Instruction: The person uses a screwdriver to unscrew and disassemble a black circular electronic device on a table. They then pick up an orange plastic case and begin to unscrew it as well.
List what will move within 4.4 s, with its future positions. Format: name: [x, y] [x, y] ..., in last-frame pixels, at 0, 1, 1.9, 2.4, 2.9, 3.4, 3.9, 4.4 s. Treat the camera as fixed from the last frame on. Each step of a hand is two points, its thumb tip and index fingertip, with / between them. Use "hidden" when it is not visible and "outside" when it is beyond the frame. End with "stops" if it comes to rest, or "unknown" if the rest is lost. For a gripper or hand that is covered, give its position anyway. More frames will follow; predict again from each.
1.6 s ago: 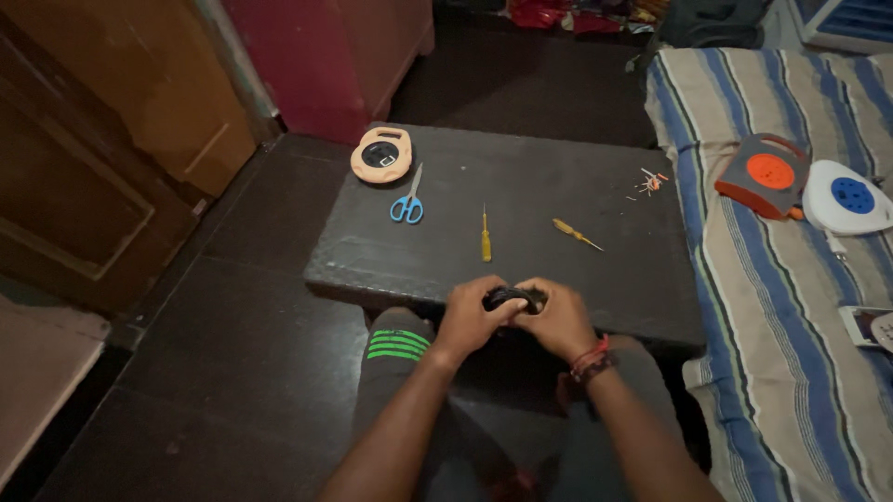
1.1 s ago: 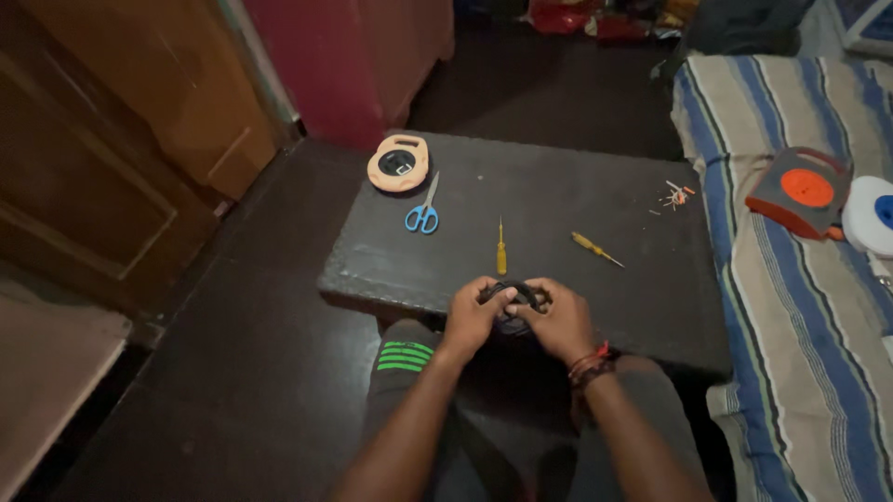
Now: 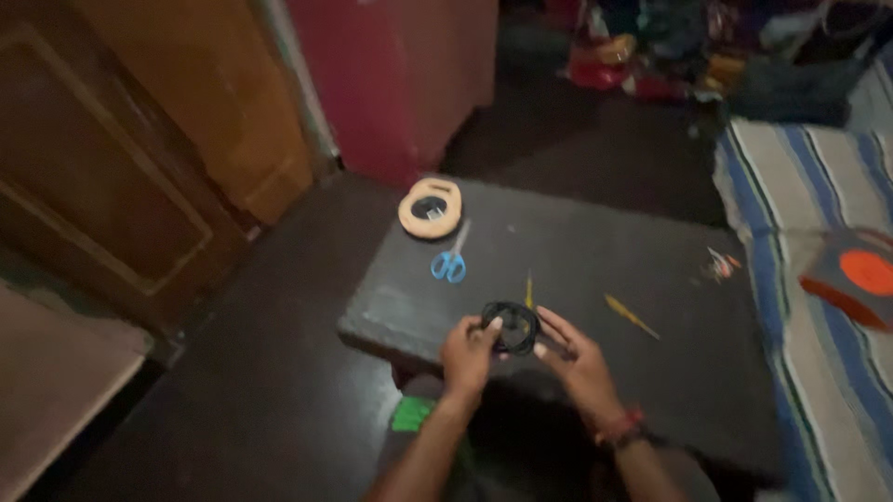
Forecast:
coiled black cable: [509, 328] [435, 213] stops
thin yellow screwdriver: [529, 290] [529, 290] [597, 324] [720, 367] [720, 384] stops
amber-handled screwdriver: [629, 315] [629, 315] [690, 351] [728, 374] [731, 385] stops
orange and grey extension reel case: [857, 279] [857, 279] [857, 279] [857, 279] [857, 279] [857, 279] [857, 279] [883, 286]
left hand: [497, 323]/[493, 325] [433, 209]/[415, 195] [587, 363]/[599, 316] [594, 393]/[607, 357] [745, 450]/[801, 408] outside [822, 311]/[829, 269] [807, 343]/[831, 300]
right hand: [538, 349]/[542, 309] [552, 326]/[558, 294] [593, 362]/[596, 327] [710, 400]/[727, 368] outside outside outside outside/[891, 332]

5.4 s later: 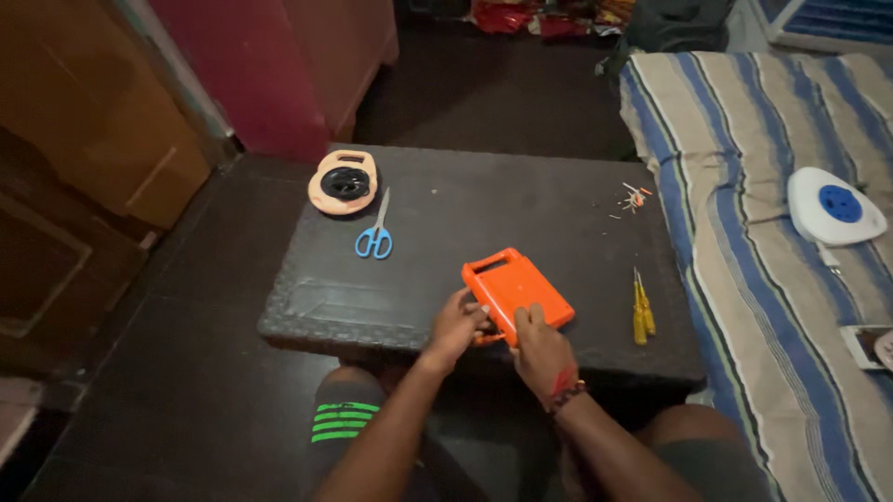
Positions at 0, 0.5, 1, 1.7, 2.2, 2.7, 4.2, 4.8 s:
thin yellow screwdriver: [638, 311] [638, 311] [617, 280] [566, 247] [589, 260] [579, 255] [625, 290] [625, 290]
amber-handled screwdriver: [646, 307] [646, 307] [566, 282] [470, 251] [466, 263] [474, 269] [558, 287] [632, 324]
orange and grey extension reel case: [518, 293] [523, 284] [560, 262] [555, 262] [555, 262] [555, 262] [549, 314] [552, 306]
left hand: [488, 304]/[481, 285] [509, 298]/[483, 270] [530, 269]/[527, 236] [477, 260]/[476, 247] [464, 276]/[467, 257] [471, 269]/[471, 264] [556, 281]/[559, 246] [674, 328]/[665, 326]
right hand: [512, 347]/[520, 322] [583, 302]/[585, 289] [611, 296]/[632, 294] [566, 264]/[557, 249] [580, 268]/[592, 282] [586, 270]/[587, 255] [559, 273]/[563, 255] [837, 391]/[867, 369]

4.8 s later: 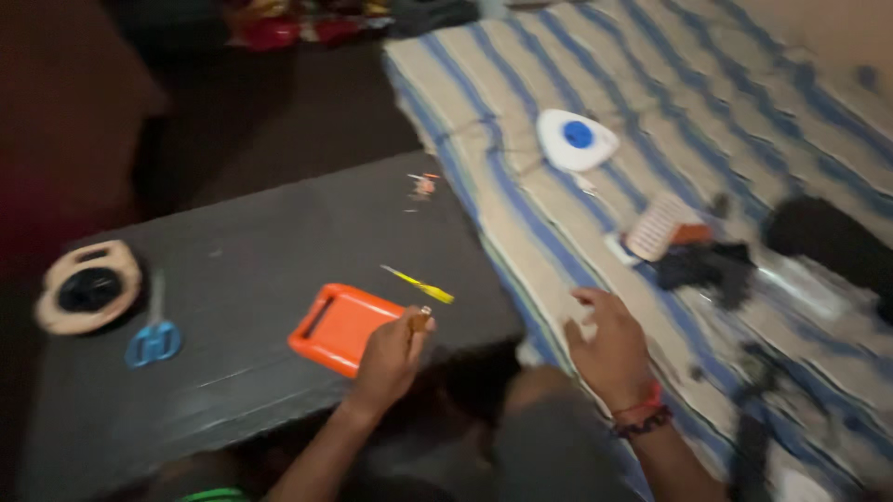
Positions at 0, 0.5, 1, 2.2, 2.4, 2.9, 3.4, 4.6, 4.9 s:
amber-handled screwdriver: [420, 319] [667, 370] [463, 370] [385, 378] [384, 380] [392, 375] [403, 381] [412, 345] [343, 350]
black remote control: [749, 449] [735, 420] [583, 461] [416, 438] [419, 435] [431, 416] [465, 387] [631, 338] [631, 338]
left hand: [430, 324]/[426, 322] [666, 384]/[648, 376] [471, 384]/[460, 380] [392, 390]/[390, 394] [392, 390]/[394, 390] [403, 383]/[400, 386] [420, 391]/[411, 379] [408, 363]/[403, 346] [335, 371]/[335, 360]
right hand: [567, 318]/[580, 289] [705, 434]/[735, 420] [549, 394]/[538, 367] [412, 399]/[405, 369] [412, 397]/[407, 368] [420, 385]/[417, 358] [449, 361]/[448, 336] [413, 360]/[412, 320] [386, 362]/[382, 326]

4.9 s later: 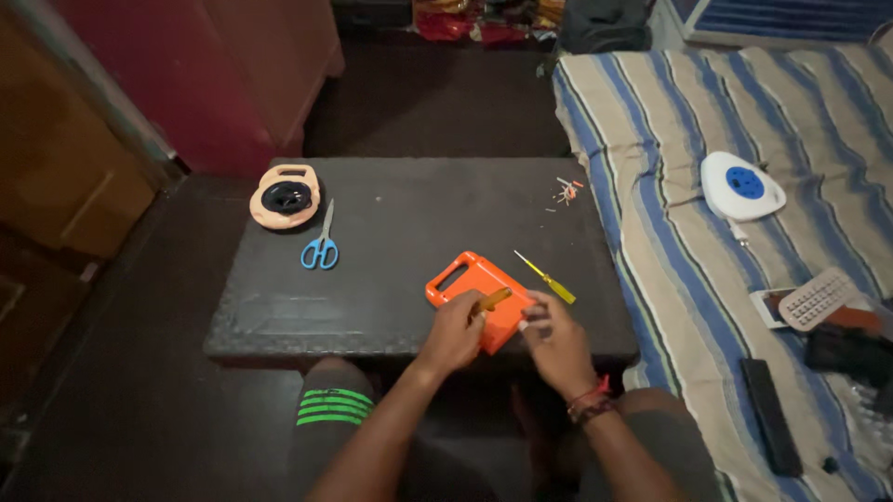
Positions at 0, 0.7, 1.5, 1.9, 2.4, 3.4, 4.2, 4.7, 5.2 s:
amber-handled screwdriver: [493, 300] [595, 327] [510, 331] [471, 318] [497, 306] [481, 304] stops
white computer mouse: hidden outside [612, 310] [549, 308] [522, 293] stops
left hand: [481, 314]/[484, 305] [593, 343]/[595, 328] [498, 331]/[507, 310] [464, 334]/[456, 317] [497, 317]/[500, 290] [472, 319]/[474, 299] stops
right hand: [524, 323]/[529, 293] [838, 501]/outside [627, 299]/[605, 296] [565, 298]/[568, 296] [516, 309]/[530, 278] [513, 309]/[522, 280] stops

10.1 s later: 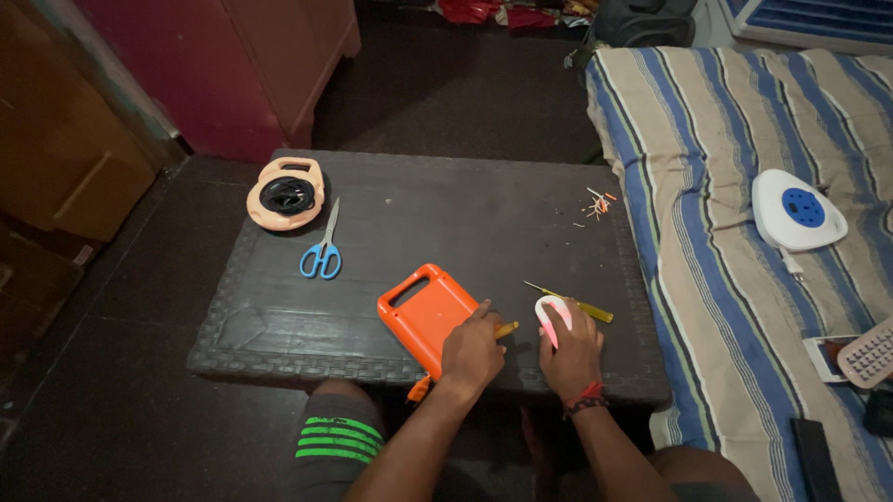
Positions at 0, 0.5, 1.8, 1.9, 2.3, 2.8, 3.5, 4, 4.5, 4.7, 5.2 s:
amber-handled screwdriver: [507, 329] [506, 330] outside outside outside outside [479, 341] [511, 270] [467, 225] [455, 228] [449, 234]
orange and grey extension reel case: [428, 317] [428, 317] [428, 317] [428, 317] [428, 317] [428, 317] [428, 317] [449, 316] [476, 323] [484, 324] [480, 331]
white computer mouse: [553, 318] [551, 320] outside outside outside hidden hidden hidden hidden hidden hidden
left hand: [500, 350]/[499, 324] [500, 350]/[499, 325] outside outside outside outside [494, 353]/[488, 295] [396, 286]/[376, 277] [420, 290]/[424, 287] [437, 279]/[431, 277] [433, 281]/[430, 282]
right hand: [542, 334]/[546, 306] [543, 337]/[550, 304] outside outside outside outside [486, 337]/[477, 332] [537, 244]/[523, 251] [456, 221]/[472, 196] [449, 226]/[457, 192] [443, 234]/[445, 208]

